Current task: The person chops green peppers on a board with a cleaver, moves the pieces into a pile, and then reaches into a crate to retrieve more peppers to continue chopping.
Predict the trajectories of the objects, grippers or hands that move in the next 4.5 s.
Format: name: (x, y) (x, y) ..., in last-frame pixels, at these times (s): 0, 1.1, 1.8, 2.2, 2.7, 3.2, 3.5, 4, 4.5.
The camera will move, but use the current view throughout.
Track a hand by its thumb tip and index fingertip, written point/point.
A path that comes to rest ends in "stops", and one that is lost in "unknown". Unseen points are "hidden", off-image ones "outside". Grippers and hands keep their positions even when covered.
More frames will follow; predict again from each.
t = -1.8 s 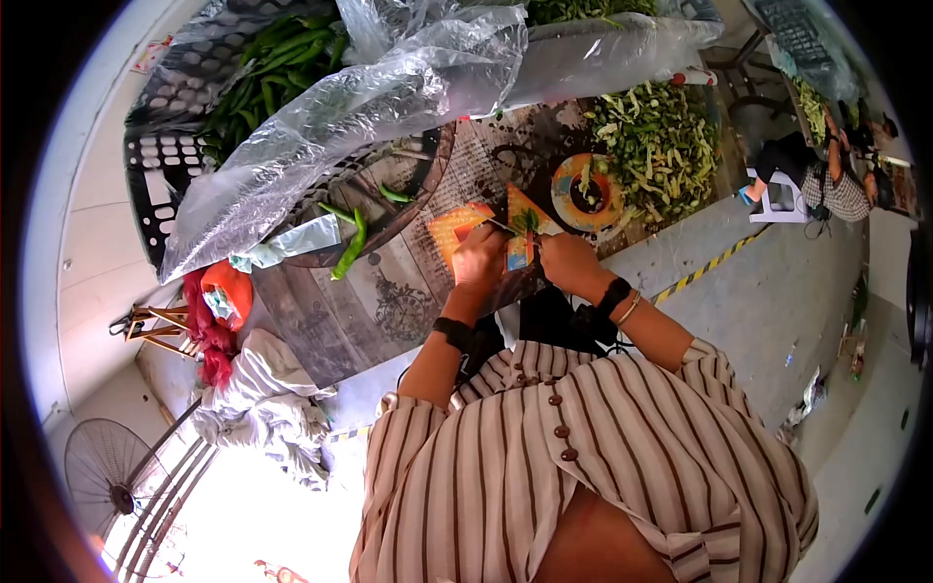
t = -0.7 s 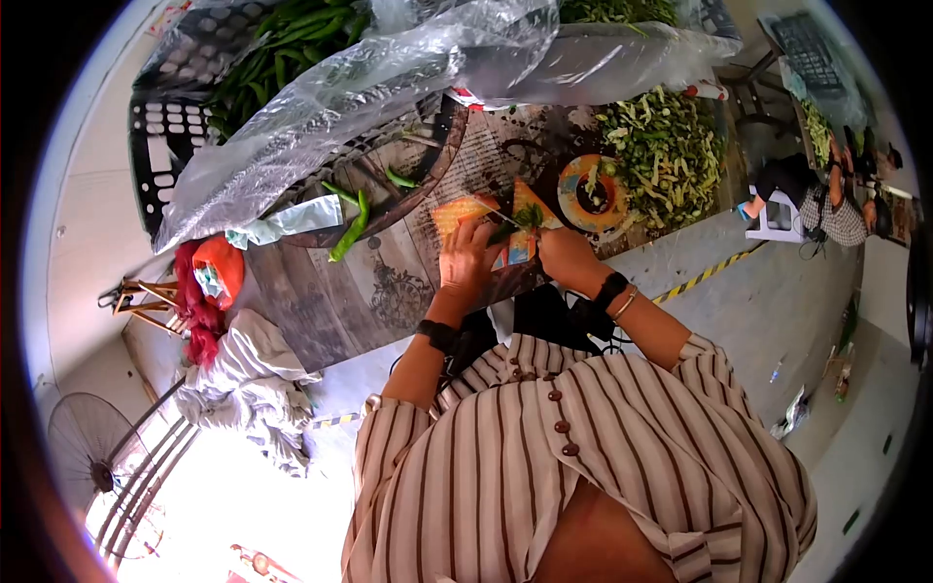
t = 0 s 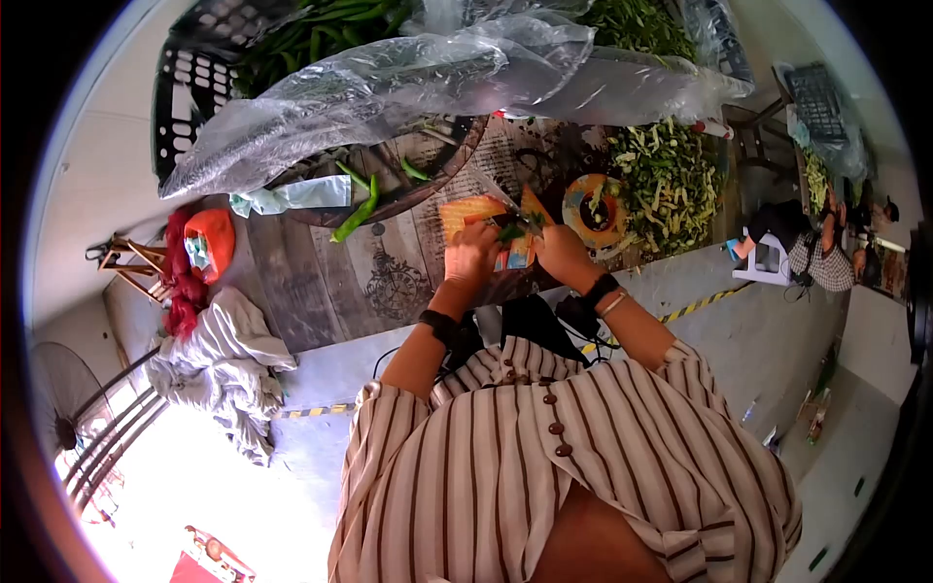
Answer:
steel cleaver: (507, 203) (490, 219) (509, 202) (505, 227) (492, 218) (501, 228) (487, 220) (497, 199) (496, 225)
right hand: (537, 241)/(544, 242) (537, 248)/(539, 248) (529, 235)/(535, 238) (539, 250)/(545, 254) (519, 240)/(527, 245) (537, 255)/(542, 259) (535, 256)/(542, 261) (525, 240)/(533, 243) (533, 259)/(541, 261)

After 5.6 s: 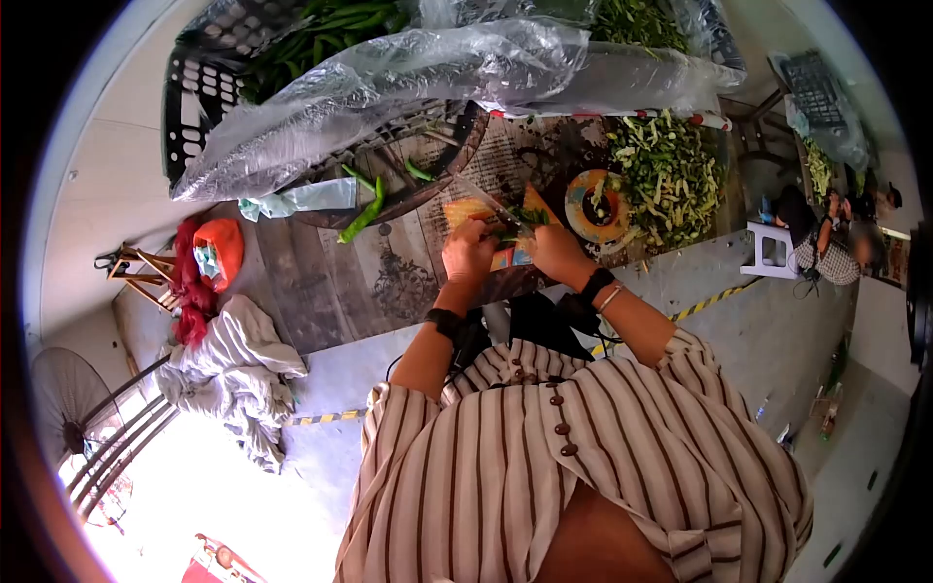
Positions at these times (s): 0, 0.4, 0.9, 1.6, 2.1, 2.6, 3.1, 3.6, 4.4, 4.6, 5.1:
steel cleaver: (500, 210) (500, 231) (478, 205) (495, 222) (482, 218) (489, 216) (480, 222) (489, 226) (493, 234) (486, 230) (472, 200)
right hand: (531, 241)/(538, 245) (542, 260)/(548, 264) (518, 241)/(528, 245) (530, 259)/(540, 267) (518, 253)/(531, 259) (520, 248)/(529, 253) (521, 257)/(528, 262) (525, 259)/(535, 263) (524, 259)/(530, 260) (525, 262)/(529, 264) (502, 239)/(514, 247)

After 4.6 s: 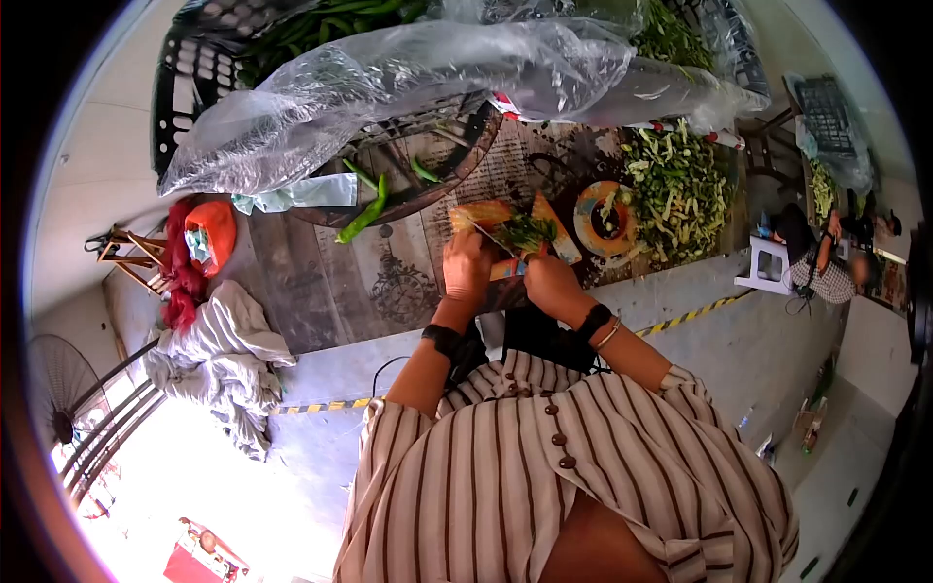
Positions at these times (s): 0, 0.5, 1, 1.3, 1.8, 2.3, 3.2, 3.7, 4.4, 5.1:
steel cleaver: (491, 238) (479, 206) (580, 196) (596, 206) (587, 203) (592, 216) (584, 214) (586, 216) (587, 192) (570, 179)
long curved green pepper: (367, 214) (367, 214) (367, 214) (367, 214) (378, 203) (383, 201) (418, 230) (418, 243) (410, 248) hidden
left hand: (489, 245)/(484, 242) (492, 243)/(489, 237) (498, 244)/(492, 236) (529, 233)/(524, 230) (394, 218)/(386, 209) (385, 213)/(379, 202) (419, 229)/(428, 209) (414, 246)/(435, 207) (395, 239)/(427, 234) unknown
right hand: (529, 273)/(534, 275) (508, 249)/(519, 257) (580, 243)/(592, 261) (591, 255)/(594, 267) (584, 250)/(587, 266) (589, 261)/(589, 275) (583, 260)/(585, 274) (585, 261)/(588, 276) (593, 239)/(601, 259) (578, 225)/(588, 238)

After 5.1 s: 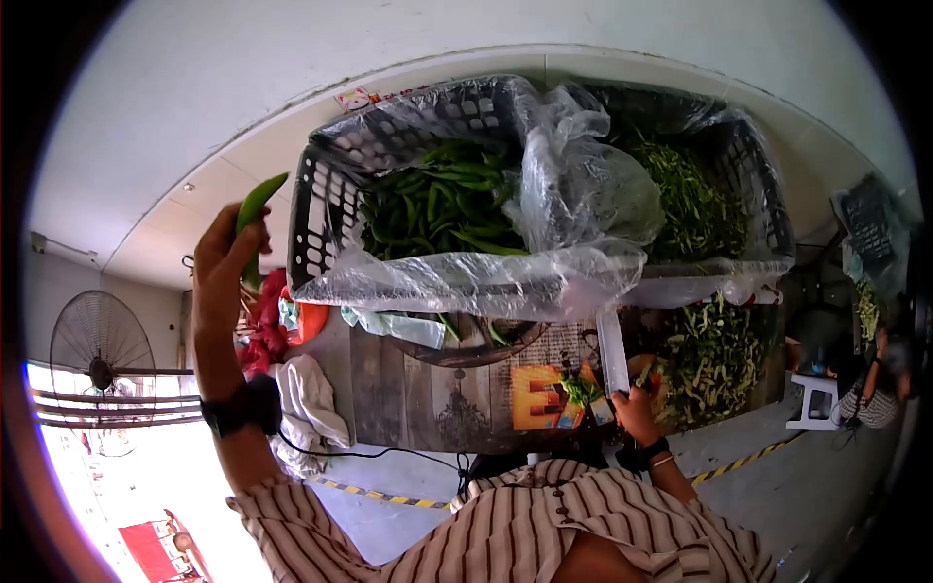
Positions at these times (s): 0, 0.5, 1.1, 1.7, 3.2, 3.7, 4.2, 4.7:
steel cleaver: (612, 351) (615, 363) (615, 371) (614, 370) (631, 368) (640, 387) (641, 388) (659, 384)
long curved green pepper: (249, 222) (378, 205) hidden hidden hidden hidden hidden hidden
handful of green peppers: hidden hidden (477, 172) (470, 177) (360, 230) (497, 401) (517, 395) (529, 386)
left hand: (254, 220)/(266, 206) (388, 186)/(394, 152) (457, 190)/(477, 145) (475, 201)/(474, 156) (388, 243)/(356, 164) (515, 399)/(504, 389) (527, 371)/(517, 364) (530, 380)/(521, 371)
right hand: (613, 390)/(620, 401) (608, 395)/(609, 407) (605, 398)/(604, 410) (605, 396)/(605, 406) (633, 408)/(634, 407) (643, 424)/(646, 432) (641, 422)/(646, 431) (658, 419)/(659, 427)

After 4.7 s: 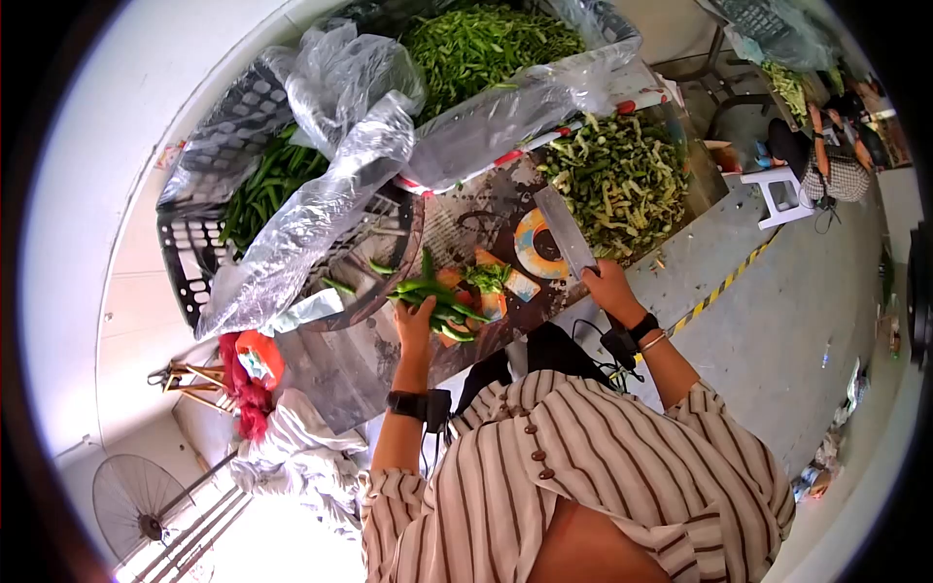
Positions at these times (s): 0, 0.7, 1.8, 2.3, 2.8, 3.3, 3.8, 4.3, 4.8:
steel cleaver: (566, 232) (509, 301) (506, 262) stops
handful of green peppers: (436, 300) (431, 306) (445, 293) (428, 287) (382, 291) stops
left hand: (430, 294)/(422, 290) (441, 322)/(402, 307) (432, 305)/(418, 259) (435, 300)/(419, 268) (367, 286)/(346, 277) (349, 280)/(332, 277) (361, 306)/(359, 287) (352, 291)/(349, 280) (391, 290)/(391, 260)
right hand: (584, 267)/(593, 275) (545, 315)/(557, 315) (535, 286)/(545, 287) stops

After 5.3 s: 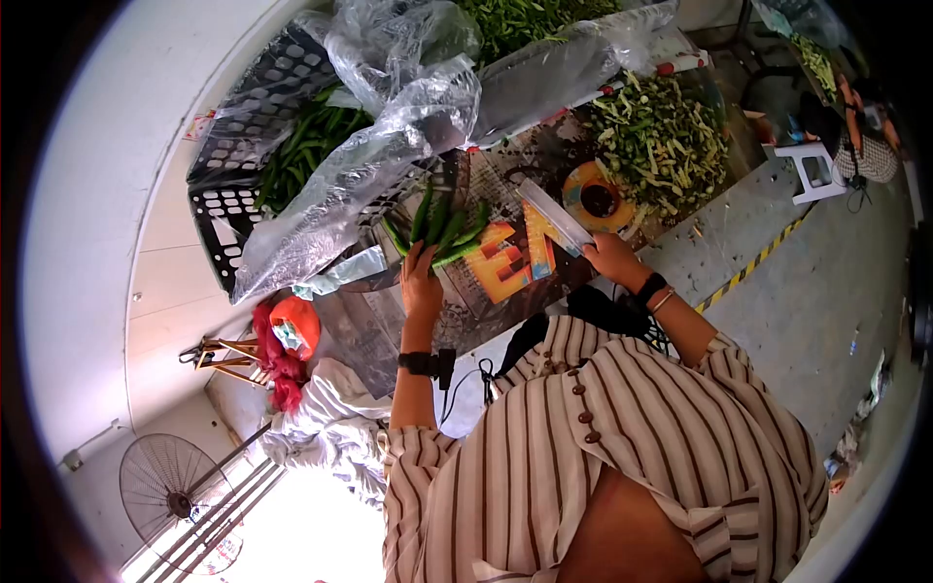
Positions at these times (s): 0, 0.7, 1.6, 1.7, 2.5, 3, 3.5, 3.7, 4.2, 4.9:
steel cleaver: (555, 216) (555, 216) (547, 220) (547, 228) (543, 256) (524, 250) (564, 213) (609, 208) (645, 221) (594, 228)
dark green pepper: (477, 224) (480, 218) (527, 259) (528, 258) (523, 263) (522, 261) (526, 255) (491, 269) (507, 272) (526, 275)
left hand: (428, 270)/(433, 240) (481, 228)/(473, 212) (520, 266)/(523, 255) (520, 265)/(523, 256) (523, 262)/(525, 251) (522, 265)/(526, 252) (533, 254)/(527, 234) (549, 241)/(544, 229) (590, 190)/(582, 162) (529, 255)/(520, 244)
right hand: (584, 243)/(595, 248) (583, 245)/(594, 250) (581, 243)/(592, 248) (582, 250)/(593, 253) (589, 267)/(595, 266) (576, 263)/(579, 263) (601, 246)/(608, 252) (635, 245)/(641, 253) (660, 258)/(663, 264) (621, 259)/(628, 264)

